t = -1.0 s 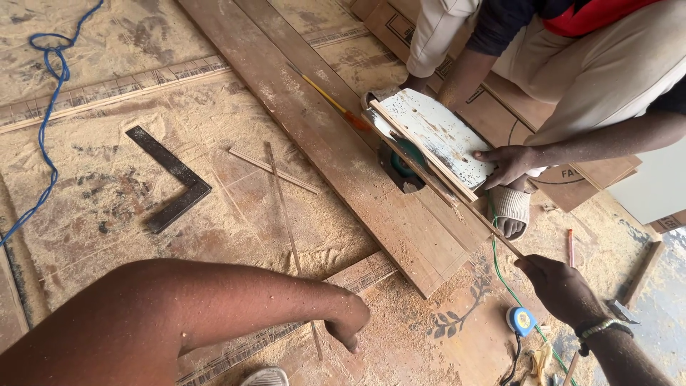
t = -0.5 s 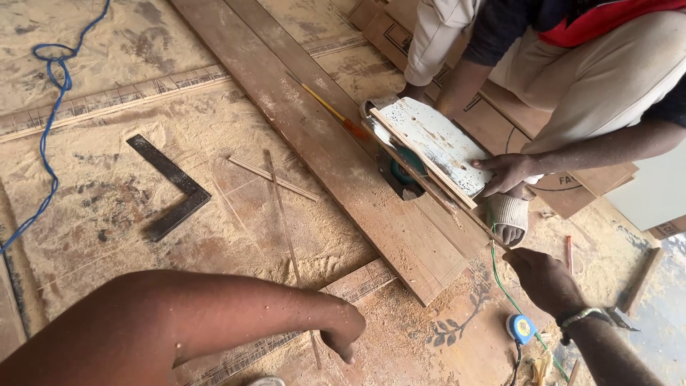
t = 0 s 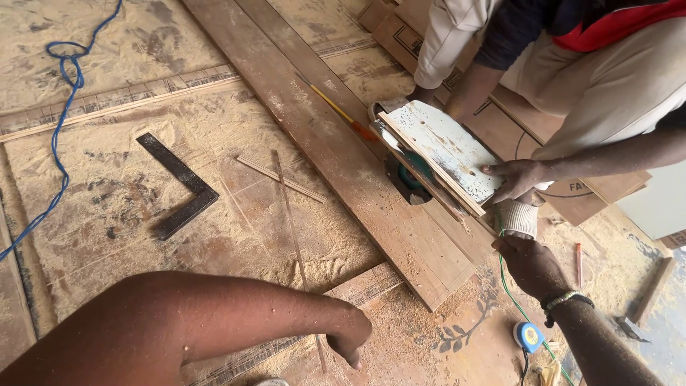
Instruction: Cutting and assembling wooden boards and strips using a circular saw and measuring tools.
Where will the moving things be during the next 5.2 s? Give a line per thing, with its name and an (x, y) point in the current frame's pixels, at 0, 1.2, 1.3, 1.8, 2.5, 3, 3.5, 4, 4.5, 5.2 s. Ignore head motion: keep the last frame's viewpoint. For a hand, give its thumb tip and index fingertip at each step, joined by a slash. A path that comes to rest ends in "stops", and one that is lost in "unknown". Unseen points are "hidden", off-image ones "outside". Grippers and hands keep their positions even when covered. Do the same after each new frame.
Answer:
long thin wooden strip: (461, 198) (486, 255) (480, 245) (463, 223) (426, 172) (421, 154) (373, 216) (382, 235) (363, 227) (308, 235)
left hand: (357, 371)/(334, 347) (467, 227)/(484, 236) (466, 224)/(482, 236) (480, 247)/(461, 262) (370, 345)/(348, 325) (363, 384)/(341, 367) (406, 301)/(402, 291) (368, 233)/(361, 226) (361, 223)/(351, 221) (286, 207)/(265, 204)
right hand: (500, 247)/(496, 245) (507, 266)/(501, 278) (521, 276)/(514, 296) (511, 273)/(505, 290) (493, 244)/(486, 263) (514, 255)/(500, 271) (498, 287)/(495, 283) (492, 283)/(490, 276) (484, 283)/(476, 278) (333, 286)/(334, 285)

